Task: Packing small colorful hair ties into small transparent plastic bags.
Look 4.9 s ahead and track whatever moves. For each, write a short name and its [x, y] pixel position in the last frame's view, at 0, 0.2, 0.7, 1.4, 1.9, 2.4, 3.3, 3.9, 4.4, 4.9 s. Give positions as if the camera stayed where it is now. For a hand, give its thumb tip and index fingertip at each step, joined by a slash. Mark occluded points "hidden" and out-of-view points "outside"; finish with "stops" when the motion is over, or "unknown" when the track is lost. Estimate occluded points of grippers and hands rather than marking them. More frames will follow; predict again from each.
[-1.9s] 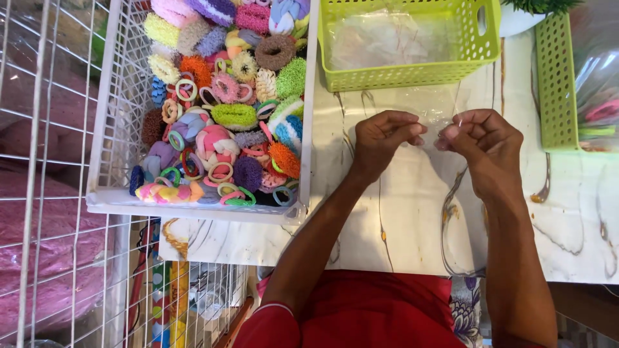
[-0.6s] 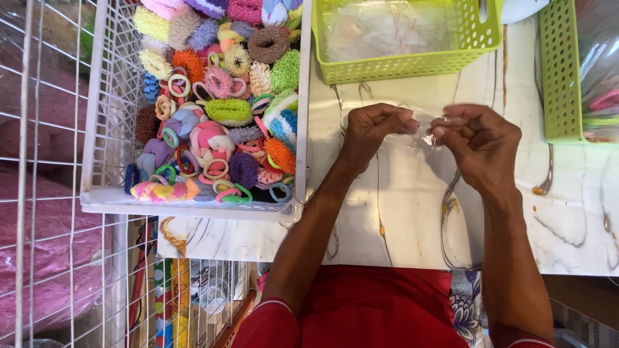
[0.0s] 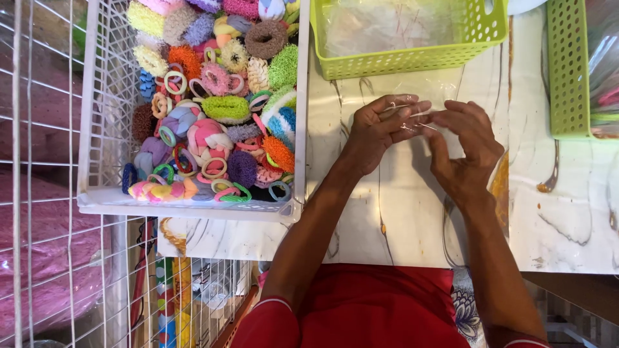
small clear plastic bag: [418, 108] [417, 106] [430, 119] [432, 133] [423, 146] [422, 144] [420, 134] [429, 142] [418, 149] [409, 143]
left hand: [406, 111]/[417, 99] [406, 110]/[416, 100] [418, 125]/[423, 113] [420, 130]/[427, 122] [418, 142]/[424, 131] [412, 145]/[415, 134] [411, 138]/[414, 122] [422, 164]/[430, 129] [416, 202]/[442, 125] [421, 189]/[450, 132]
right hand: [428, 132]/[431, 122] [431, 123]/[435, 117] [445, 122]/[457, 114] [460, 121]/[468, 113] [441, 131]/[446, 121] [443, 129]/[446, 118] [425, 141]/[430, 140] [443, 145]/[430, 143] [425, 171]/[427, 167] [414, 160]/[400, 151]

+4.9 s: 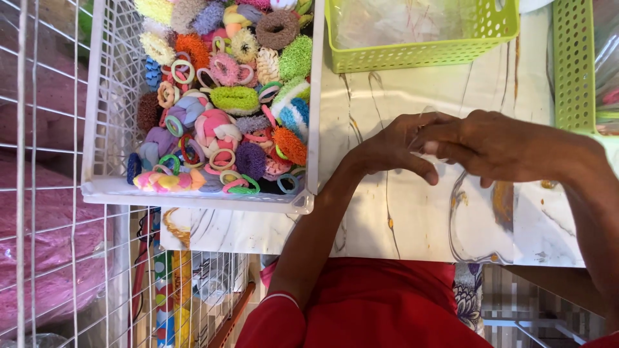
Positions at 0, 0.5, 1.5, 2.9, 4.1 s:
small clear plastic bag: [422, 137] [432, 152] [230, 244] [336, 173] [463, 185]
dark blue hair tie: [133, 168] [133, 168] [133, 168] [371, 6] hidden
left hand: [433, 184]/[462, 127] [457, 181]/[456, 137] [264, 279]/[240, 235] [385, 205]/[356, 146] [484, 216]/[492, 185]
right hand: [428, 153]/[412, 146] [410, 57]/[396, 62] [136, 175]/[116, 179] [373, 38]/[364, 20] [514, 183]/[509, 162]

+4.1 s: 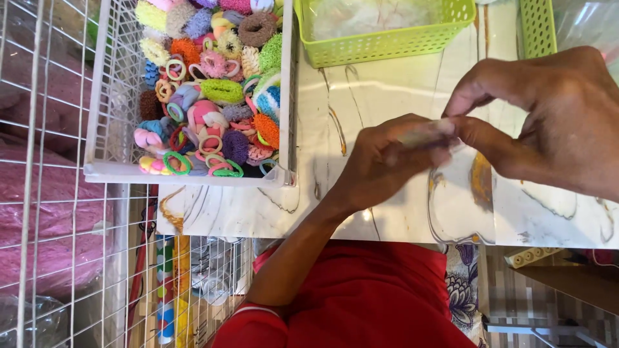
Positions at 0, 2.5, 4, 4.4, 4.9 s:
small clear plastic bag: [424, 137] outside outside outside outside
large clear plastic bag of packed hair ties: [586, 27] [586, 27] outside outside outside
left hand: [438, 159]/[445, 131] outside outside outside outside
right hand: [469, 132]/[466, 117] outside outside outside outside

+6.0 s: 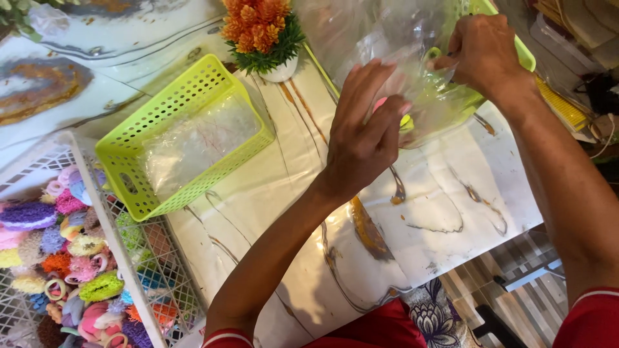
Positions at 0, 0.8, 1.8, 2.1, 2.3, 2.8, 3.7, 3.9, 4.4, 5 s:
small clear plastic bag: hidden hidden hidden hidden hidden hidden hidden [171, 143] [228, 208] [230, 217]
clear plastic bag with adhesive strip: hidden hidden hidden hidden hidden [207, 129] [176, 139] [165, 143] [232, 205] [236, 209]
left hand: [393, 108]/[402, 101] [353, 146]/[350, 133] [278, 194]/[271, 187] [260, 208]/[251, 203] [247, 217]/[238, 213] [230, 221]/[220, 219] [221, 220]/[217, 214] [223, 218]/[210, 204] [215, 216]/[215, 210] [217, 222]/[217, 222]
right hand: [434, 64]/[457, 54] [417, 52]/[437, 40] [471, 36]/[472, 31] unknown

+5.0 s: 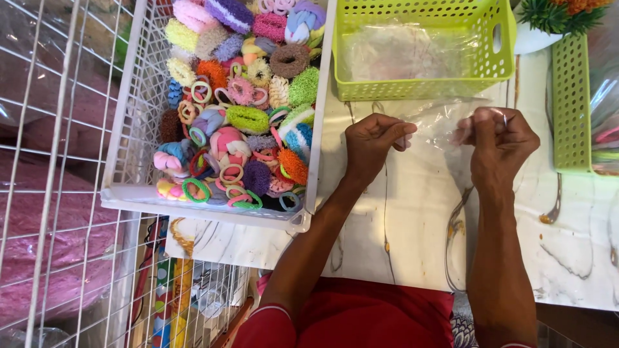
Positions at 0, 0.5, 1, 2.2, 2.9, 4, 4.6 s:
small clear plastic bag: [426, 130] [408, 144] [382, 121] [420, 117] [420, 140] [446, 140] [464, 157]
clear plastic bag with adhesive strip: [453, 126] [463, 132] [440, 30] [407, 48] stops
left hand: [408, 127]/[404, 127] [411, 128]/[407, 132] [391, 115]/[386, 121] [409, 122]/[408, 109] [418, 136]/[421, 119] [412, 133]/[411, 122] [437, 168]/[417, 101]
right hand: [476, 113]/[479, 117] [501, 109]/[489, 107] [497, 27]/[517, 8] [423, 119]/[441, 110] [430, 122]/[432, 114] [480, 123]/[476, 125] [463, 161]/[457, 164]

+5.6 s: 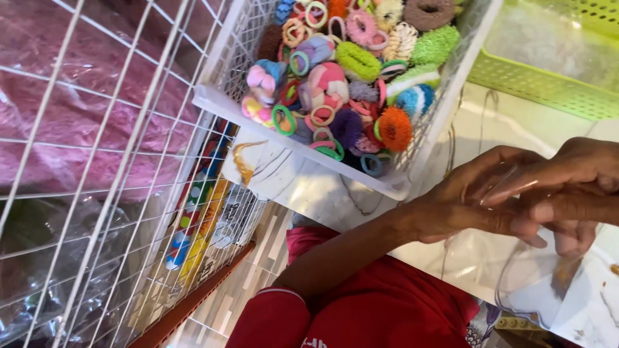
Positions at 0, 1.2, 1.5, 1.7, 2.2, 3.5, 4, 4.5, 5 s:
small clear plastic bag: [513, 198] [379, 193] [391, 180] [391, 180] [384, 189] [532, 199] [563, 209] [588, 231] [599, 243]
green hair tie: [393, 69] [386, 64] [409, 59] [369, 79] [376, 97] outside outside outside outside
pale pink hair tie: [392, 73] [383, 55] [416, 47] [423, 38] hidden hidden hidden hidden hidden
left hand: [516, 225]/[535, 171] [401, 200]/[390, 172] [413, 187]/[397, 158] [415, 183]/[401, 152] [406, 190]/[392, 159] [543, 199]/[549, 164] [582, 217]/[590, 188] [614, 245]/outside outside
right hand: [536, 207]/[493, 193] [381, 57]/[382, 46] [415, 44]/[416, 35] [422, 30]/[424, 32] [375, 112]/[375, 99] outside outside outside outside

